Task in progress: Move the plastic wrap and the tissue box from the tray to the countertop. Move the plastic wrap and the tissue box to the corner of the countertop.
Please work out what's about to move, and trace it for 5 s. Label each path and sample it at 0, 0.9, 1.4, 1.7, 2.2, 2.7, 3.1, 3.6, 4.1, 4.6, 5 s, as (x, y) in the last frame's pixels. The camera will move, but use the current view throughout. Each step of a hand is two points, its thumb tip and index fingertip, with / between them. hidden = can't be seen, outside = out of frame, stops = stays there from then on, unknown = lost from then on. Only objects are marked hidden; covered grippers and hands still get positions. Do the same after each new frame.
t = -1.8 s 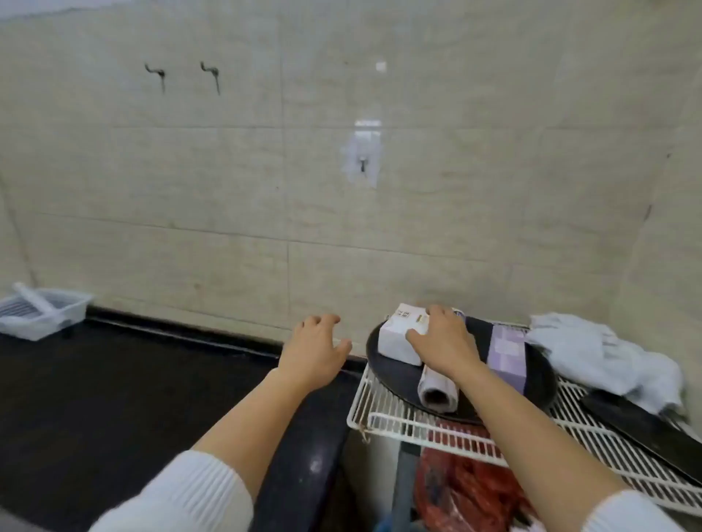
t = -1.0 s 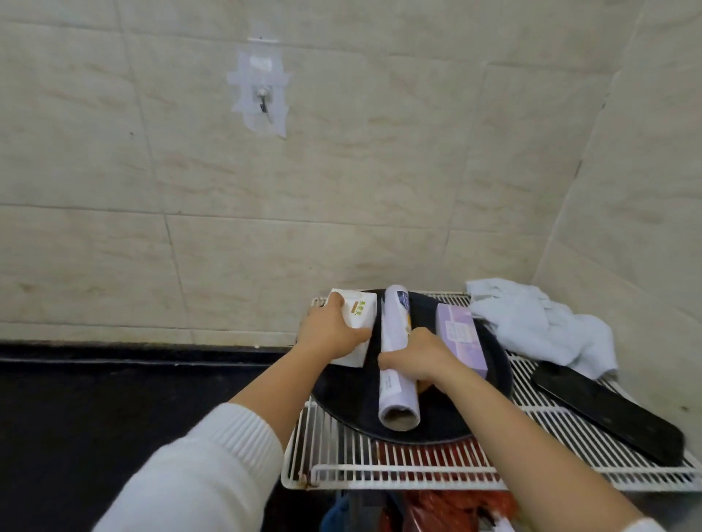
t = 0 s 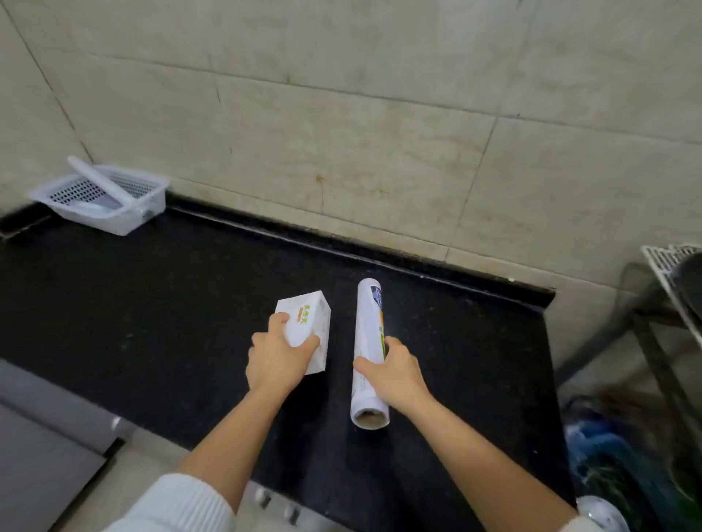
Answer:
white rectangular tissue pack: (305, 329) (279, 358) (279, 358) (279, 358) (279, 358) (279, 358) (279, 358) (279, 358) (279, 358) (275, 351) (140, 327)
thick plastic wrap roll: (370, 353) (335, 381) (335, 381) (335, 381) (335, 381) (335, 381) (335, 381) (335, 381) (330, 381) (327, 376) (200, 330)
printed paper wrapper: (370, 353) (335, 381) (335, 381) (335, 381) (335, 381) (335, 381) (335, 381) (335, 381) (330, 381) (327, 376) (200, 330)
purple cardboard box: outside outside outside outside outside outside (460, 367) (415, 393) stops
left hand: (314, 336)/(285, 314) (344, 326)/(330, 309) (685, 305)/(651, 278) outside outside (648, 339)/(620, 307) (371, 406)/(360, 383) (277, 451)/(266, 428) (262, 434)/(244, 409) (288, 372)/(256, 333) (145, 337)/(110, 305)
right hand: (355, 359)/(372, 349) (380, 354)/(411, 329) outside outside outside outside (459, 388)/(465, 357) (398, 428)/(420, 395) (319, 388)/(348, 359) (308, 368)/(347, 338) (185, 328)/(221, 299)

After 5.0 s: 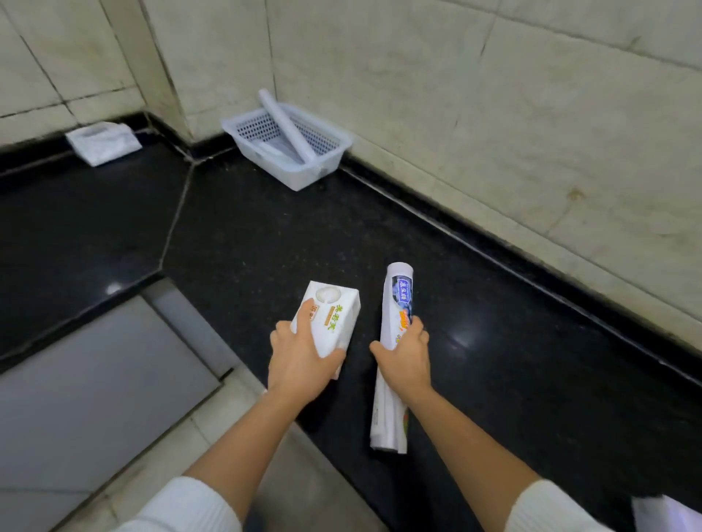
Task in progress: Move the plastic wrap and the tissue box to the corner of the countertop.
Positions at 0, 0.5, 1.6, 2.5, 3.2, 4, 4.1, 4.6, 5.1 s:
white rectangular tissue pack: (327, 326) (153, 232) (145, 153) hidden hidden hidden hidden (138, 154) (138, 154)
thick plastic wrap roll: (394, 356) (212, 254) (218, 186) stops
printed paper wrapper: (394, 356) (212, 254) (218, 186) stops
purple cardboard box: (667, 516) (667, 516) (667, 516) (667, 516) outside outside (620, 512) (366, 345) (241, 264)
left hand: (340, 347)/(310, 296) (158, 245)/(127, 206) (138, 164)/(132, 140) (347, 339)/(362, 318) (540, 496)/(547, 452) (541, 508)/(531, 451) (520, 500)/(506, 443) (291, 363)/(283, 331) (180, 267)/(179, 248)
right hand: (372, 344)/(411, 317) (202, 252)/(240, 229) (204, 187)/(237, 172) (369, 373)/(413, 368) outside outside outside (351, 372)/(381, 352) (219, 278)/(248, 264)

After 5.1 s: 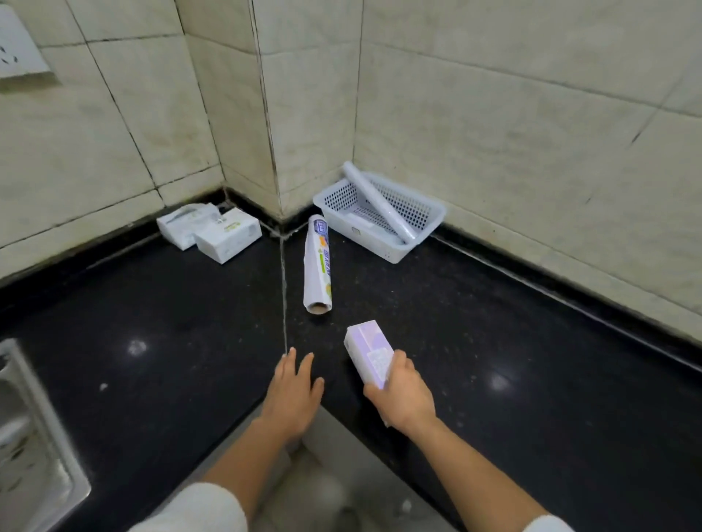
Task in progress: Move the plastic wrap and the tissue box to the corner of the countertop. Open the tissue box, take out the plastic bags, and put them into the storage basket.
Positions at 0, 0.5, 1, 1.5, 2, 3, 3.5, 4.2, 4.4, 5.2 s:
purple cardboard box: (371, 359) (362, 286) (341, 228) (343, 210) (336, 200) (341, 206) (341, 204) (335, 200) (334, 203) (353, 206)
bundle of clear plastic bags: hidden hidden hidden hidden hidden hidden (371, 222) (363, 221) (363, 222) (420, 201)
left hand: (320, 373)/(308, 348) (307, 318)/(297, 301) (336, 239)/(346, 247) (344, 237)/(352, 238) (340, 248)/(338, 220) (334, 255)/(334, 224) (335, 251)/(336, 217) (326, 255)/(340, 220) (324, 254)/(341, 223) (340, 250)/(351, 217)
right hand: (368, 385)/(391, 364) (360, 317)/(379, 304) (339, 262)/(354, 238) (355, 222)/(359, 210) (368, 194)/(368, 199) (389, 206)/(386, 192) (379, 212)/(376, 204) (367, 221)/(358, 193) (368, 231)/(350, 203) (449, 195)/(439, 189)

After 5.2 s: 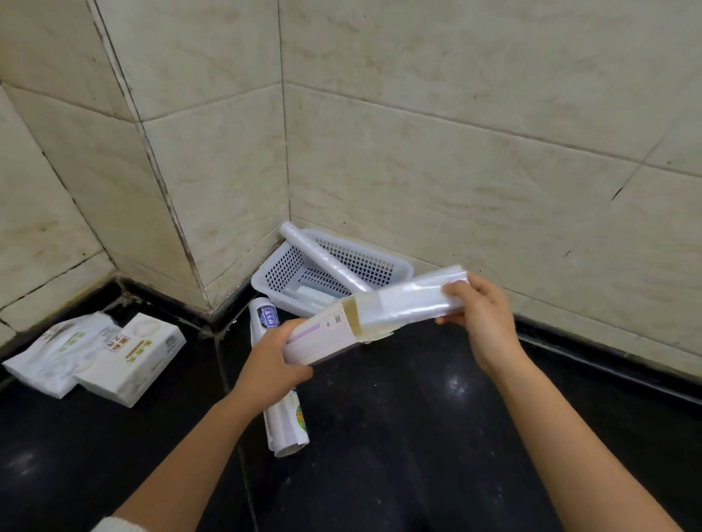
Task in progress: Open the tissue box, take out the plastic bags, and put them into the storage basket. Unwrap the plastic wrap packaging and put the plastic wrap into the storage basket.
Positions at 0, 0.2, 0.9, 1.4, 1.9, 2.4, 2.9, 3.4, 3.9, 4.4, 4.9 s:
thick plastic wrap roll: (278, 381) (278, 381) (278, 381) (278, 381) (278, 381) (278, 381) (278, 381) (278, 381) (285, 378) (286, 379) (304, 382)
printed paper wrapper: (278, 381) (278, 381) (278, 381) (278, 381) (278, 381) (278, 381) (278, 381) (278, 381) (285, 378) (287, 383) (282, 401)
purple cardboard box: (327, 332) (389, 355) (486, 438) (456, 424) stops
bundle of clear plastic bags: (411, 301) (469, 288) (444, 329) (393, 308) (347, 311) (341, 317) (336, 311) (343, 312) stops
left hand: (311, 373)/(319, 327) (362, 390)/(367, 340) (445, 439)/(453, 397) (320, 321)/(319, 313) (315, 309)/(315, 295) (314, 313)/(315, 300) (316, 310)/(315, 295) (239, 376)/(246, 369) (272, 403)/(279, 403) (287, 407)/(283, 407) (266, 424)/(261, 425)
right hand: (446, 289)/(436, 287) (504, 291)/(503, 287) (478, 327)/(474, 325) (422, 301)/(420, 302) (363, 302)/(367, 297) (363, 317)/(361, 311) (352, 316)/(352, 304) (285, 359)/(290, 354) (291, 385)/(299, 378) (293, 382)/(308, 391) (293, 395)/(314, 394)

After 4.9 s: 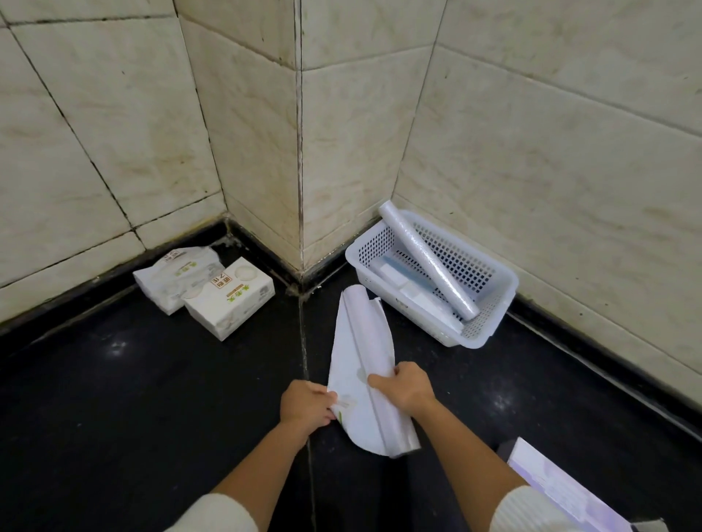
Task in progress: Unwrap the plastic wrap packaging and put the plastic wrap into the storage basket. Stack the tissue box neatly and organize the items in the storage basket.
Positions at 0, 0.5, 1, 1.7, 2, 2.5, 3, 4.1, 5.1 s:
white rectangular tissue pack: (229, 297) (229, 297) (229, 297) (229, 297) (229, 297) (229, 297) (233, 300) (225, 275) (204, 270)
thick plastic wrap roll: (378, 367) (421, 313) (411, 239) (415, 251) (414, 249) (419, 259) stops
printed paper wrapper: (353, 378) (344, 405) (376, 359) stops
crumpled soft tissue pack: (178, 276) (178, 276) (178, 276) (178, 276) (178, 276) (178, 276) (178, 276) (212, 244) (178, 247)
left hand: (335, 396)/(329, 394) (341, 392)/(330, 385) (394, 281)/(383, 263) (398, 280)/(379, 261) (392, 281)/(377, 261) (280, 272)/(278, 258) (168, 305)/(148, 282) (175, 244)/(172, 233) (390, 281)/(383, 262)
right hand: (367, 377)/(386, 382) (423, 337)/(428, 328) (420, 271)/(431, 249) (425, 278)/(434, 267) (425, 274)/(435, 259) (327, 268)/(328, 260) (233, 315)/(240, 279) (215, 263)/(231, 248) (433, 278)/(443, 264)

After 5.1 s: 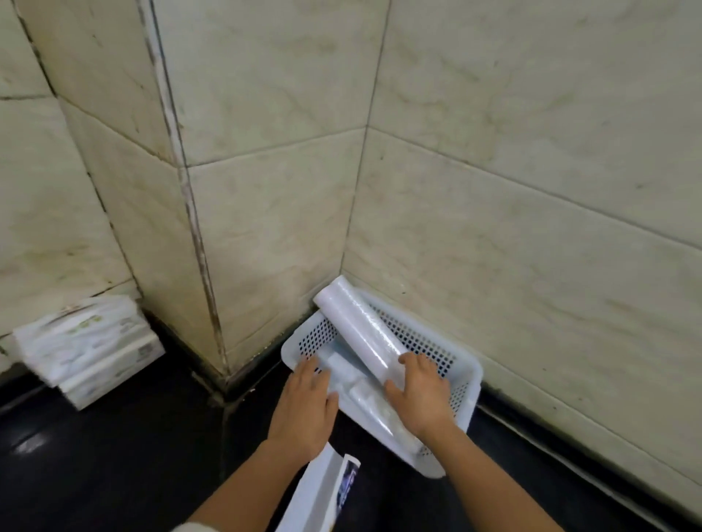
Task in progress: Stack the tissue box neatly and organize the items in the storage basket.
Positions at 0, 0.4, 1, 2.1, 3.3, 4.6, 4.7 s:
thick plastic wrap roll: (364, 338) (362, 334) (395, 301) (388, 320) stops
bundle of clear plastic bags: (384, 415) (384, 415) (384, 415) (372, 403) (415, 355) (349, 376) (351, 386)
thin clear plastic wrap roll: (375, 322) (375, 322) (391, 340) (377, 339) stops
folded clear bags with blue strip: (342, 372) (342, 372) (342, 372) (354, 376) (385, 410) hidden hidden
left hand: (335, 386)/(328, 359) (342, 377)/(334, 353) (373, 352)/(381, 316) (343, 358)/(344, 341) (363, 377)/(363, 387) (309, 387)/(309, 362) (307, 406)/(305, 377)
right hand: (387, 377)/(399, 356) (371, 369)/(386, 348) (403, 332)/(410, 314) (386, 431)/(398, 405) (414, 369)/(419, 362) (358, 381)/(361, 363) (372, 382)/(375, 365)

